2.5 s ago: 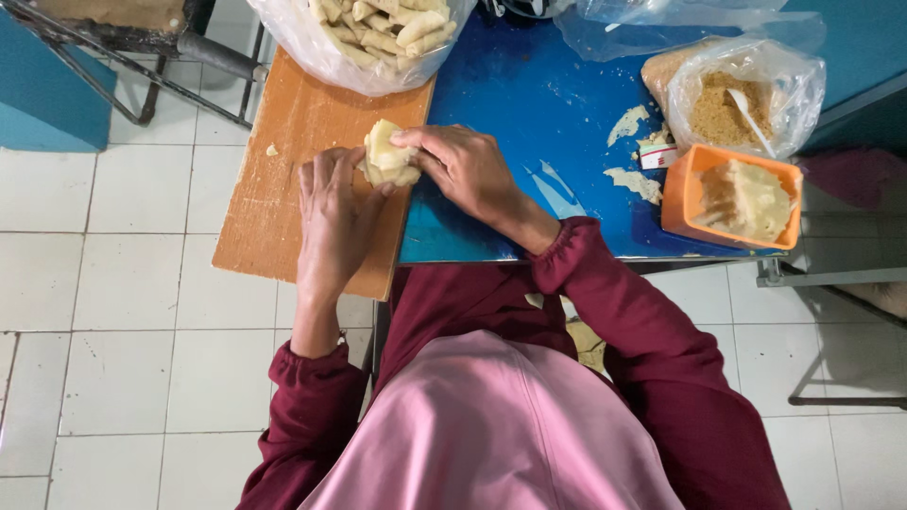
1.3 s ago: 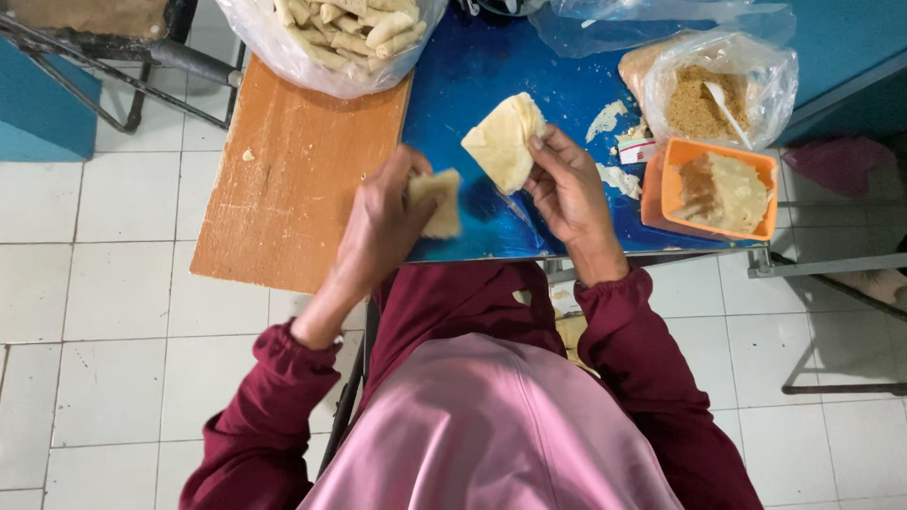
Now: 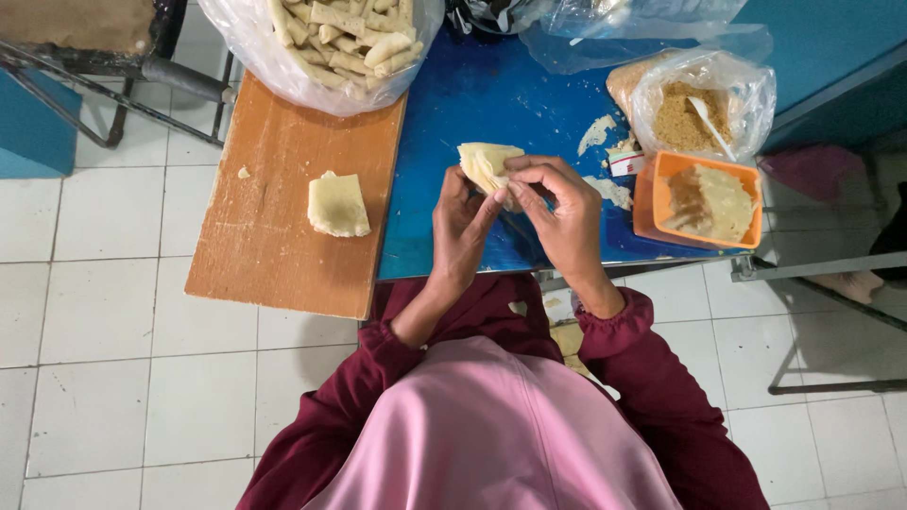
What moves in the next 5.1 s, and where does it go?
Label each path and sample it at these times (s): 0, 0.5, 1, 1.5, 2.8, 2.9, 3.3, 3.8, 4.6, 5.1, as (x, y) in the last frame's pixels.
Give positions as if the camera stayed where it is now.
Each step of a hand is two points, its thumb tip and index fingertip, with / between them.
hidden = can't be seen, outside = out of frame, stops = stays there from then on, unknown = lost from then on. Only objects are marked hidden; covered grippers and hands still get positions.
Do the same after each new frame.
fan-shaped stack of pastry wrappers: (490, 169) (488, 170) (482, 170) (481, 183) (473, 178) (473, 178) (476, 192) (470, 187) (470, 181) (472, 192)
thin pastry wrapper: hidden hidden hidden (544, 152) (513, 140) (513, 140) (513, 140) (513, 140) hidden hidden
thin pastry wrapper: hidden hidden hidden hidden hidden hidden (499, 190) (534, 123) (515, 145) (515, 145)
left hand: (500, 191)/(488, 168) (487, 187)/(489, 173) (476, 187)/(478, 183) (463, 185)/(466, 182) (469, 195)/(467, 191) (469, 196)/(469, 190) (476, 197)/(467, 191) (463, 195)/(456, 186) (458, 190)/(460, 181) (486, 198)/(468, 188)
right hand: (514, 183)/(513, 173) (506, 188)/(505, 184) (495, 196)/(501, 179) (569, 138)/(565, 138) (487, 200)/(496, 183) (484, 203)/(492, 184) (514, 186)/(512, 185) (546, 129)/(543, 125) (484, 205)/(491, 175) (503, 196)/(502, 192)

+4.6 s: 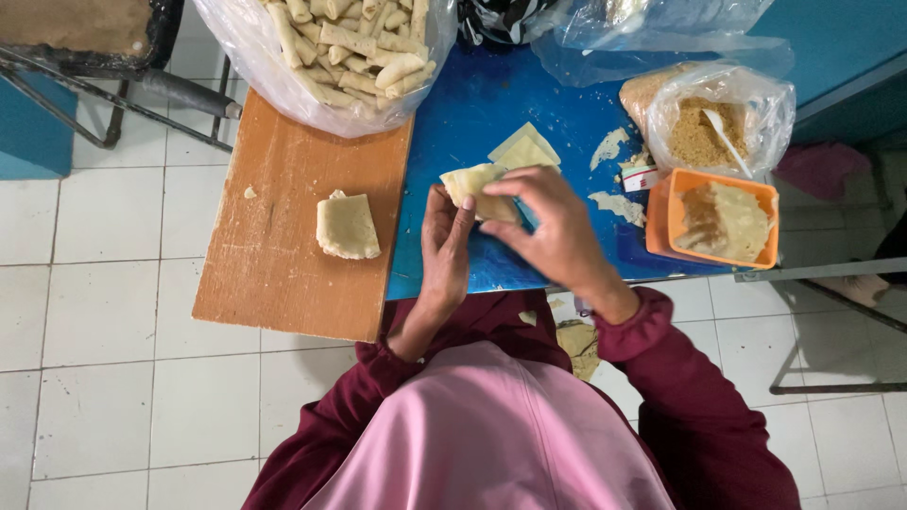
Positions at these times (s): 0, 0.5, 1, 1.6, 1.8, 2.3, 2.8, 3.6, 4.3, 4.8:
fan-shaped stack of pastry wrappers: (478, 191) (479, 202) (479, 205) (481, 208) (481, 208) (479, 213) (472, 203) (472, 199) (469, 192) (477, 191)
thin pastry wrapper: hidden (493, 189) (495, 195) (495, 198) (498, 200) (508, 200) (523, 161) (525, 163) hidden hidden
thin pastry wrapper: hidden hidden hidden hidden hidden hidden hidden (488, 195) (524, 172) (527, 167)
left hand: (466, 200)/(467, 191) (494, 208)/(476, 197) (497, 212)/(479, 197) (493, 212)/(481, 199) (489, 210)/(480, 198) (481, 209)/(471, 199) (470, 201)/(455, 194) (477, 203)/(464, 193) (450, 198)/(451, 183) (459, 200)/(460, 186)
right hand: (493, 216)/(500, 187) (511, 206)/(510, 201) (516, 209)/(520, 211) (517, 209)/(515, 210) (517, 209)/(515, 211) (532, 196)/(527, 197) (533, 178)/(529, 174) (500, 209)/(503, 200) (539, 198)/(535, 187) (513, 210)/(515, 191)

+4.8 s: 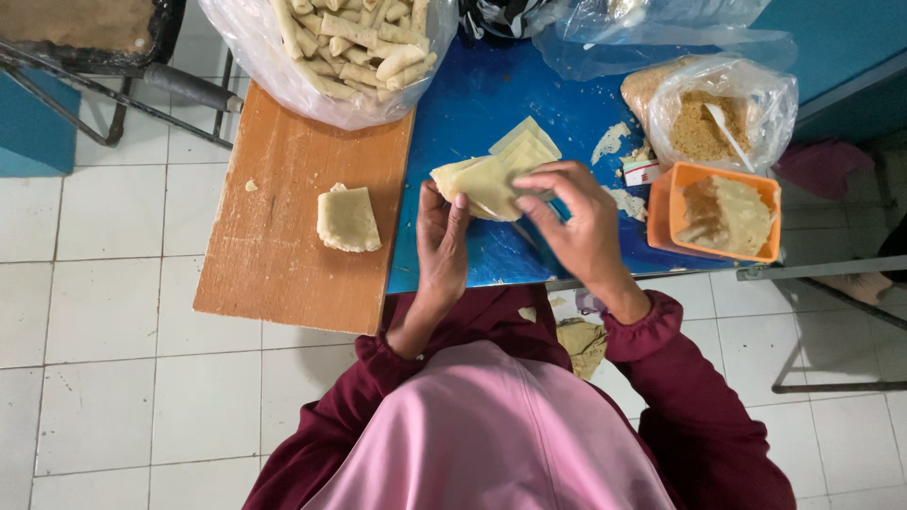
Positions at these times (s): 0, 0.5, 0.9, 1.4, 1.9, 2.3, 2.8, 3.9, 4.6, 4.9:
thin pastry wrapper: hidden hidden hidden hidden (558, 151) (525, 180) (531, 181) hidden hidden hidden
thin pastry wrapper: hidden hidden hidden hidden hidden hidden (490, 183) (528, 195) hidden hidden
left hand: (460, 195)/(461, 182) (462, 193)/(472, 187) (485, 205)/(482, 187) (487, 206)/(479, 193) (459, 197)/(451, 182) (456, 198)/(447, 183) (478, 202)/(462, 190) (455, 196)/(450, 181) (495, 206)/(476, 191) (491, 204)/(478, 193)
right hand: (514, 206)/(516, 186) (496, 233)/(494, 198) (501, 217)/(505, 196) (504, 206)/(511, 198) (573, 154)/(573, 146) (537, 199)/(534, 191) (507, 207)/(515, 187) (530, 229)/(529, 215) (509, 200)/(507, 193) (511, 204)/(508, 204)

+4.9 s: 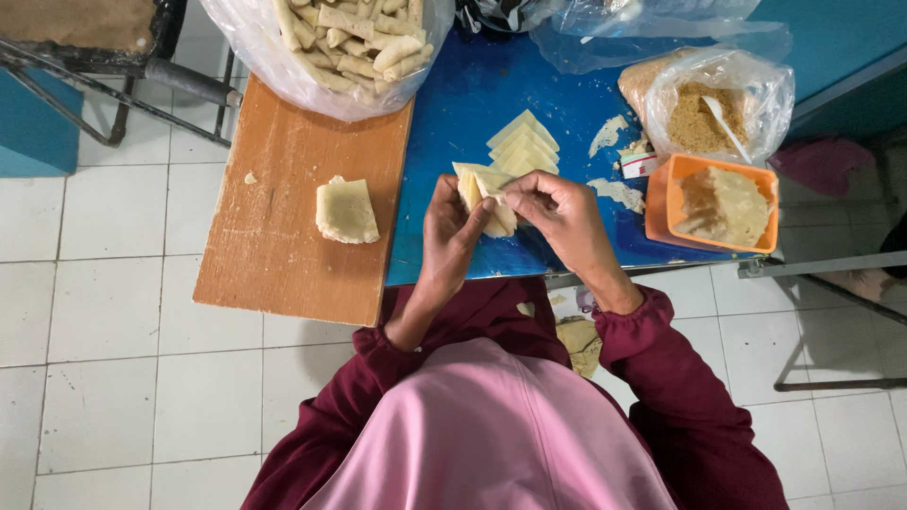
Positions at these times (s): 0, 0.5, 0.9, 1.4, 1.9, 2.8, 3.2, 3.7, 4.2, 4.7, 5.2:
fan-shaped stack of pastry wrappers: (482, 194) (462, 187) (463, 185) (478, 196) (485, 196) (484, 182) (478, 185) (468, 186) (481, 189) (474, 186) (466, 180)
thin pastry wrapper: (495, 190) (523, 193) (525, 197) hidden hidden hidden hidden hidden hidden hidden hidden
thin pastry wrapper: hidden hidden hidden (496, 188) (523, 193) (518, 217) (518, 217) hidden hidden hidden hidden
thin pastry wrapper: hidden hidden hidden hidden hidden (507, 180) (557, 181) (523, 209) (527, 225) (527, 225) hidden
thin pastry wrapper: hidden hidden hidden hidden hidden hidden hidden hidden hidden (562, 166) (521, 231)
left hand: (489, 199)/(477, 189) (462, 190)/(448, 183) (465, 191)/(451, 181) (481, 194)/(473, 189) (494, 199)/(481, 190) (485, 199)/(479, 187) (468, 197)/(461, 188) (460, 194)/(450, 187) (478, 198)/(473, 188) (460, 188)/(459, 186) (440, 184)/(447, 184)
right hand: (510, 199)/(507, 200) (559, 187)/(557, 181) (531, 232)/(526, 217) (507, 196)/(511, 192) (535, 194)/(538, 166) (535, 192)/(531, 182) (595, 180)/(593, 177) (536, 241)/(528, 230) (502, 231)/(516, 203) (568, 181)/(569, 178) (532, 252)/(527, 242)

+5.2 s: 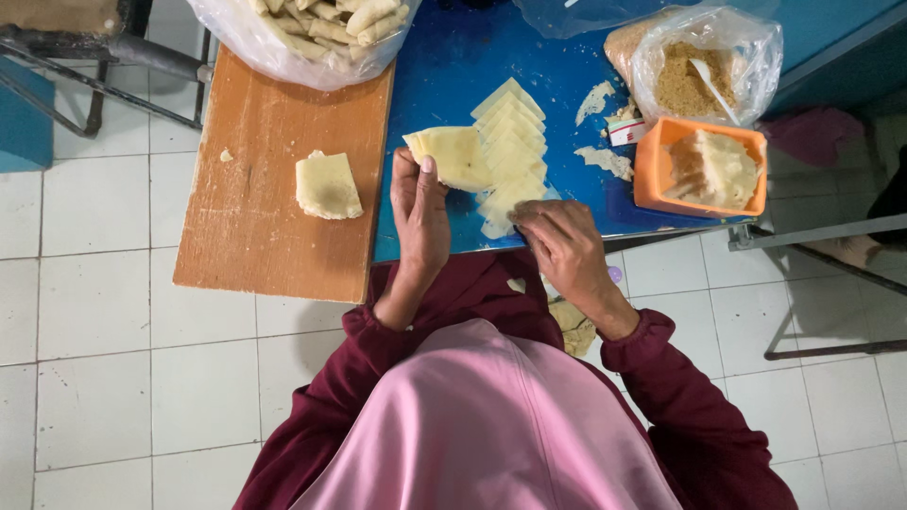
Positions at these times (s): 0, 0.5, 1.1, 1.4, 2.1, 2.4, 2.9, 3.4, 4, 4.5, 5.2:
fan-shaped stack of pastry wrappers: (452, 156) (462, 152) (464, 163) (458, 163) (319, 183) (321, 184) (317, 184) (319, 185) stops
thin pastry wrapper: hidden hidden (528, 159) (514, 211) (517, 220) stops
left hand: (426, 160)/(433, 160) (448, 160)/(458, 155) (458, 162)/(446, 162) (451, 166)/(435, 165) (311, 190)/(278, 148) (310, 187)/(277, 146) (315, 180)/(269, 140) (322, 177)/(274, 140) (322, 180)/(276, 140) (328, 187)/(273, 148) (496, 257)/(501, 223)
right hand: (521, 227)/(516, 218) (469, 173)/(481, 152) (556, 154)/(549, 157) (533, 214)/(531, 208) (574, 230)/(588, 188) (654, 236)/(679, 191) (641, 214)/(666, 200) (642, 212)/(662, 198) (629, 212)/(656, 194) (634, 214)/(669, 185) (575, 219)/(532, 187)

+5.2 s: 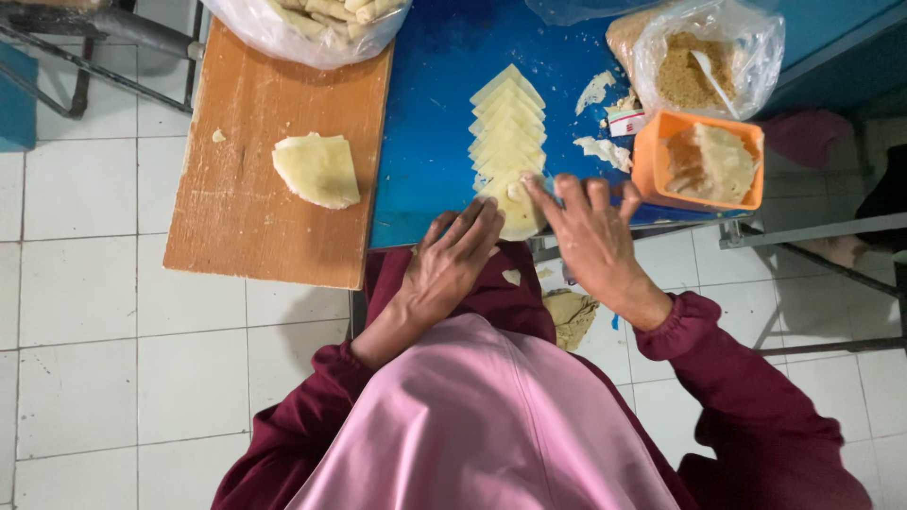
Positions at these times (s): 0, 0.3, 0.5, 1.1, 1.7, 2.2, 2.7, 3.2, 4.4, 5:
left hand: (491, 248)/(497, 214) (500, 248)/(498, 213) (501, 235)/(492, 187) (507, 219)/(496, 178) (507, 214)/(499, 174) (510, 204)/(497, 182) (519, 193)/(502, 170) (507, 163)/(494, 117) (514, 155)/(494, 126) (515, 155)/(495, 124)
right hand: (571, 211)/(529, 178) (575, 222)/(511, 195) (572, 217)/(510, 184) (568, 172)/(530, 134) (563, 179)/(513, 146) (572, 169)/(505, 146) (576, 137)/(529, 98) (549, 133)/(509, 92) (546, 81)/(528, 63) (555, 96)/(520, 70)

